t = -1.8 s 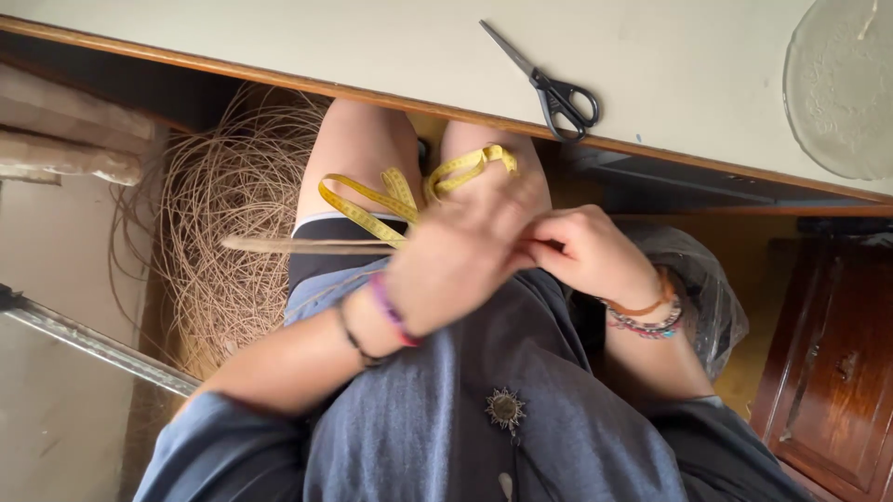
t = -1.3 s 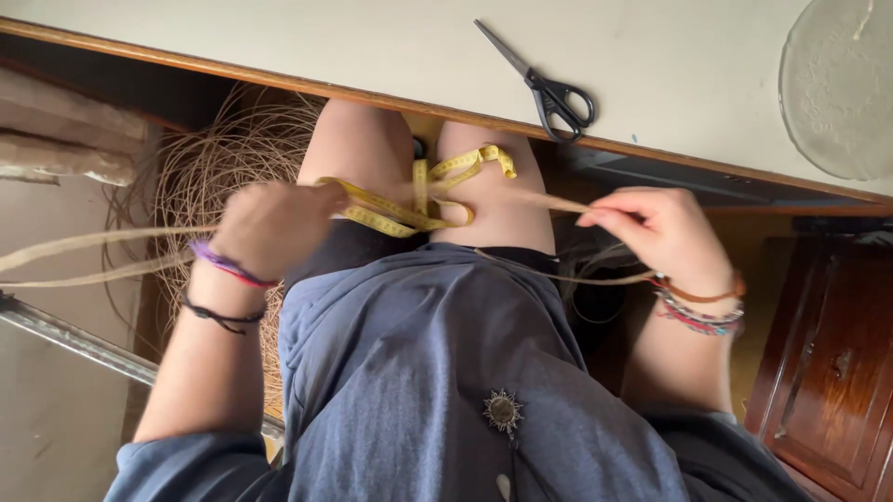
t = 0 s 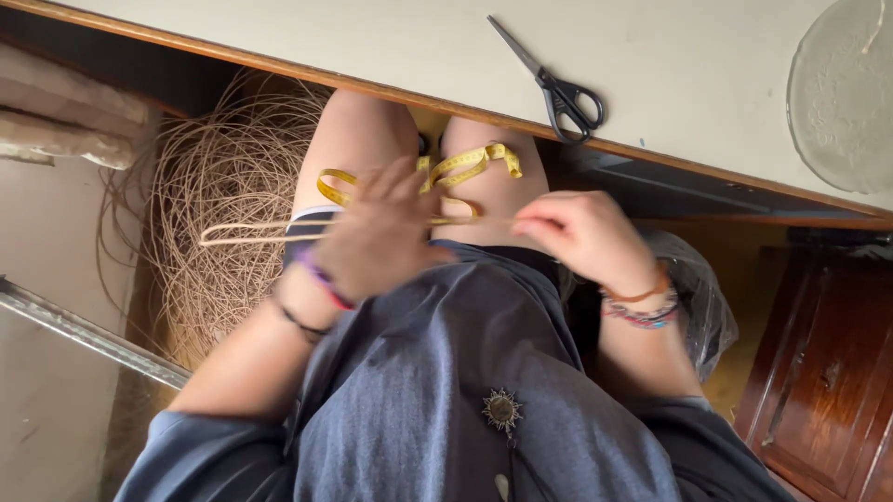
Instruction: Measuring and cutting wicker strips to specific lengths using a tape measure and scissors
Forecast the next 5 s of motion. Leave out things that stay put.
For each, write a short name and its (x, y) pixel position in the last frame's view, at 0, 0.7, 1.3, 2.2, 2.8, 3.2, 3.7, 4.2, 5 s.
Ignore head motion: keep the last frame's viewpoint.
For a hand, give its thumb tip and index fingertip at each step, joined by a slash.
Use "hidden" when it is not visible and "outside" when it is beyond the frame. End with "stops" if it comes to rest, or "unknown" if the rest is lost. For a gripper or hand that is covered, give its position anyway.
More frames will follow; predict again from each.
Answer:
yellow tape measure: (433, 179) (433, 179) (433, 179) (440, 180) (472, 203) (485, 211) (496, 229) (492, 219) (486, 200)
thin tan wicker strips: (467, 220) (486, 212) (421, 131) (439, 169) (453, 169) (472, 172) (501, 188) (479, 179) (472, 165)
left hand: (468, 263)/(444, 189) (458, 216)/(457, 217) (378, 175)/(372, 171) (482, 261)/(478, 233) (491, 263)/(489, 255) (492, 243)/(467, 240) (480, 261)/(468, 263) (441, 260)/(444, 244) (466, 222)/(469, 224)
right hand: (518, 223)/(518, 228) (520, 215)/(512, 216) (513, 176)/(510, 175) (499, 201)/(495, 200) (520, 215)/(520, 212) (537, 212)/(534, 208) (541, 210)/(538, 208) (523, 214)/(524, 208) (525, 200)/(526, 202)

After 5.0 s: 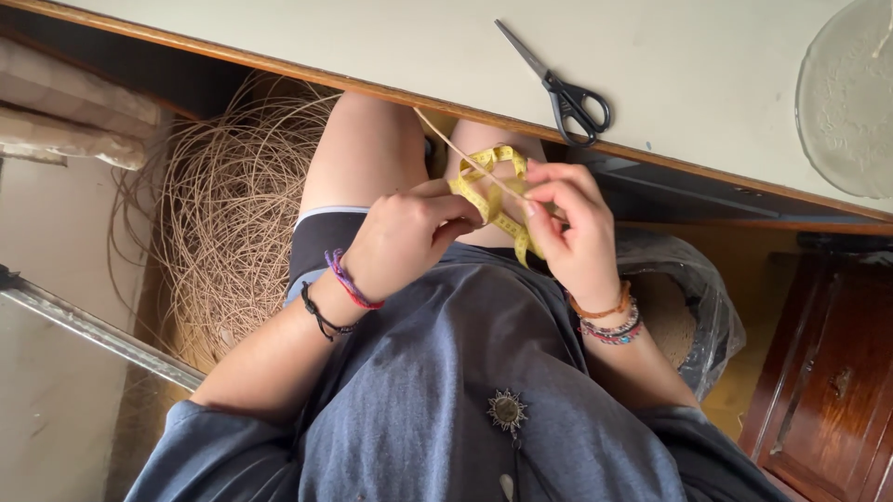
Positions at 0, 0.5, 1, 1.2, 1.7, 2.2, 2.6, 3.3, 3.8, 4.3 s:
yellow tape measure: (491, 198) (484, 196) (463, 176) (459, 178) (467, 183) (479, 207) (493, 205) (496, 215) (509, 215) (506, 215)
thin tan wicker strips: (477, 166) (458, 158) (447, 170) (448, 176) (435, 169) (437, 179) (479, 197) (483, 217) (496, 228) (513, 233)
left hand: (471, 223)/(474, 225) (488, 228)/(483, 214) (488, 206)/(487, 202) (484, 209)/(483, 205) (483, 191)/(479, 200) (352, 149)/(353, 160) (461, 193)/(449, 195) (424, 205)/(395, 200) (499, 234)/(510, 209) (513, 236)/(499, 229)
right hand: (530, 201)/(531, 203) (510, 197)/(507, 198) (489, 199)/(485, 190) (487, 199)/(480, 191) (483, 201)/(471, 175) (574, 235)/(565, 237) (540, 224)/(536, 224) (575, 238)/(564, 237) (533, 246)/(526, 250) (525, 243)/(514, 236)

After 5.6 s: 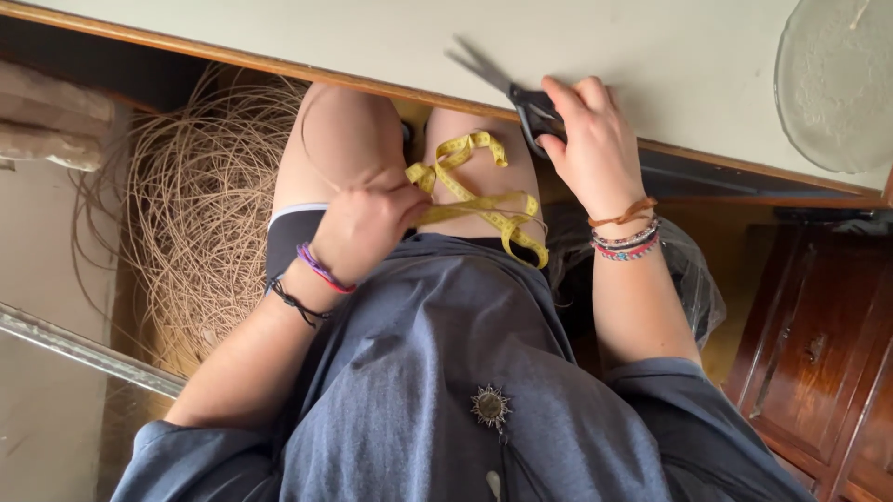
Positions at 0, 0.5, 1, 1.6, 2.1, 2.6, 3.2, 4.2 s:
black-handled scissors: (525, 100) (543, 225) (490, 217) (485, 225) (506, 193) (523, 170) (536, 76) (536, 76)
thin tan wicker strips: (433, 206) (434, 179) (468, 189) (464, 209) (465, 132) (430, 108) (484, 141) (466, 184)
left hand: (429, 204)/(424, 203) (426, 176)/(425, 177) (455, 191)/(461, 192) (468, 221)/(458, 256) (466, 147)/(463, 175) (431, 113)/(430, 133) (487, 152)/(504, 168) (474, 163)/(464, 186)
right hand: (548, 136)/(547, 82) (532, 268)/(525, 214) (473, 267)/(466, 217) (481, 270)/(487, 253) (494, 249)/(494, 207) (554, 201)/(530, 160) (512, 130)/(494, 108) (482, 192)/(467, 210)

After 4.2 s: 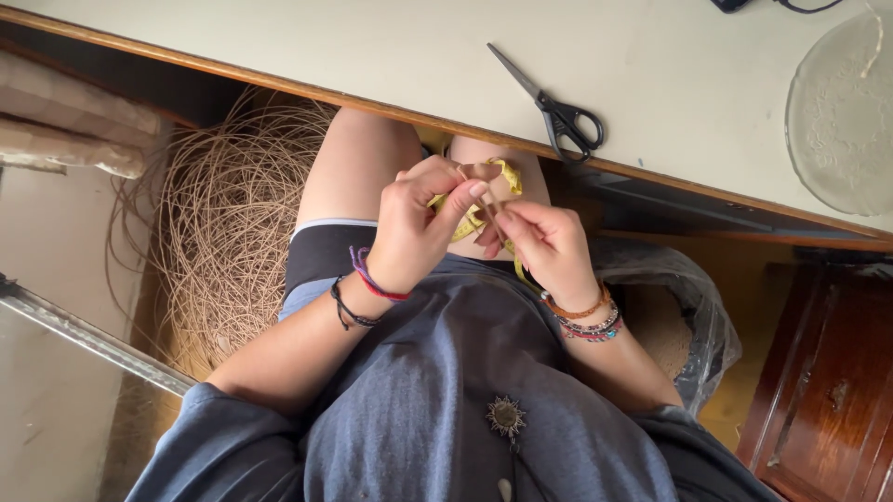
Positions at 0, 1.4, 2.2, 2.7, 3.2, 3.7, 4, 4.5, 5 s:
thin tan wicker strips: (481, 202) (425, 236) (428, 243) (498, 221) (511, 199) (511, 218) (483, 180) (515, 218) (510, 222)
left hand: (490, 183)/(479, 204) (537, 239)/(528, 243) (531, 259)/(531, 251) (391, 231)/(397, 188) (401, 189)/(376, 193) (475, 224)/(485, 226) (371, 182)/(353, 190) (446, 224)/(437, 245) (475, 241)/(485, 234)
right hand: (496, 211)/(481, 228) (547, 239)/(554, 247) (547, 250)/(557, 262) (614, 245)/(610, 246) (633, 232)/(624, 243) (538, 232)/(535, 231) (612, 225)/(606, 227) (598, 236)/(594, 239) (538, 235)/(530, 235)

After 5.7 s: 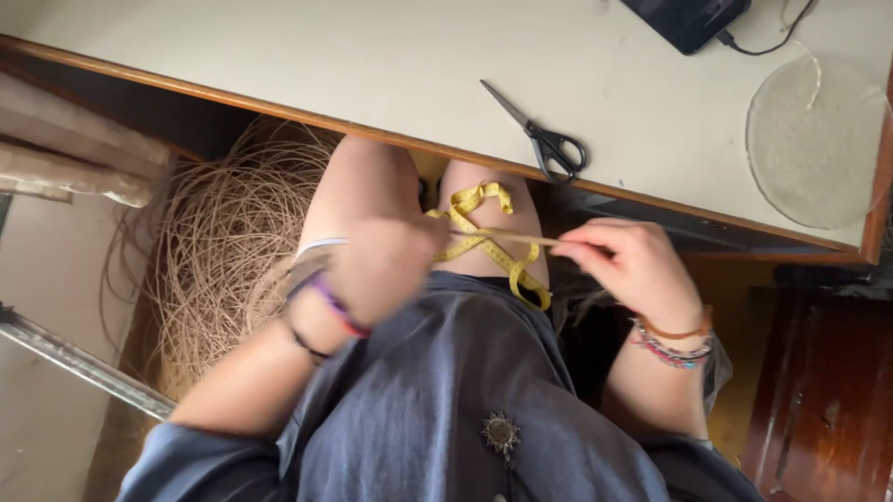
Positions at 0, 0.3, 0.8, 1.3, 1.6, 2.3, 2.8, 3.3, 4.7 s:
black-handled scissors: (539, 137) (539, 137) (539, 137) (539, 137) (539, 137) (539, 137) (540, 134) (559, 209) (541, 180)
thin tan wicker strips: (500, 234) (489, 251) (497, 229) (500, 246) (482, 236) (492, 232) (491, 230) (459, 207) (483, 197)
left hand: (441, 241)/(446, 246) (413, 236)/(399, 243) (402, 221)/(385, 232) (467, 253)/(454, 255) (421, 242)/(395, 252) (455, 241)/(455, 235) (478, 232)/(469, 237) (447, 215)/(446, 218) (467, 225)/(468, 244)
right hand: (562, 247)/(559, 245) (544, 257)/(540, 259) (570, 238)/(563, 241) (543, 255)/(536, 257) (545, 244)/(538, 248) (532, 234)/(528, 240) (554, 170)/(559, 129) (551, 255)/(547, 219) (545, 230)/(549, 170)

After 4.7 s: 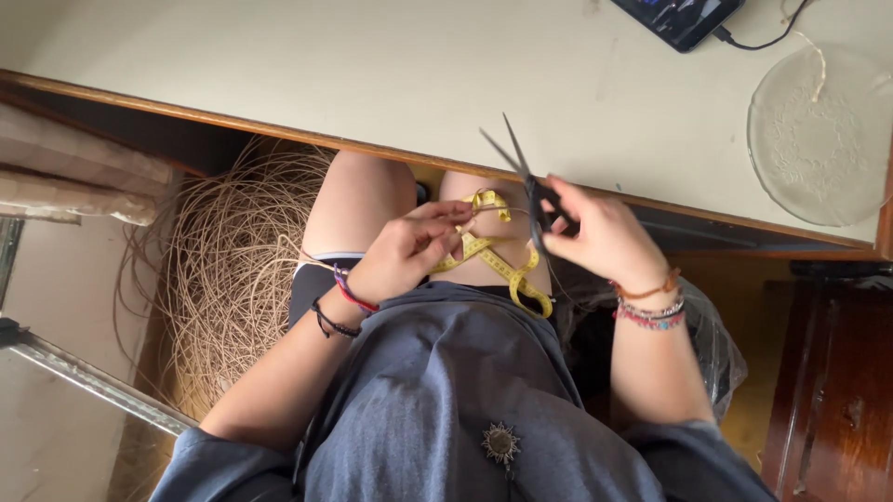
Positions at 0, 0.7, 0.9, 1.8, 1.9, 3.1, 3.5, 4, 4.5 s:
black-handled scissors: (534, 190) (535, 154) stops
thin tan wicker strips: (474, 211) (491, 213) (483, 187) (486, 225) (464, 213) (495, 236) (508, 235) (410, 285) (491, 248)
left hand: (459, 239)/(461, 257) (485, 228)/(496, 249) (477, 199)/(499, 208) (491, 200)/(494, 196) (444, 177)/(451, 176) (405, 261)/(418, 232) (436, 241)/(431, 244) (531, 294)/(517, 258) (412, 254)/(417, 229)
right hand: (541, 239)/(543, 178) (502, 236)/(502, 212) (526, 215)/(516, 223) (494, 234)/(482, 253) (508, 244)/(495, 263) (588, 259)/(598, 274) (592, 248)/(591, 260) (535, 272)/(527, 275) (588, 256)/(587, 262)

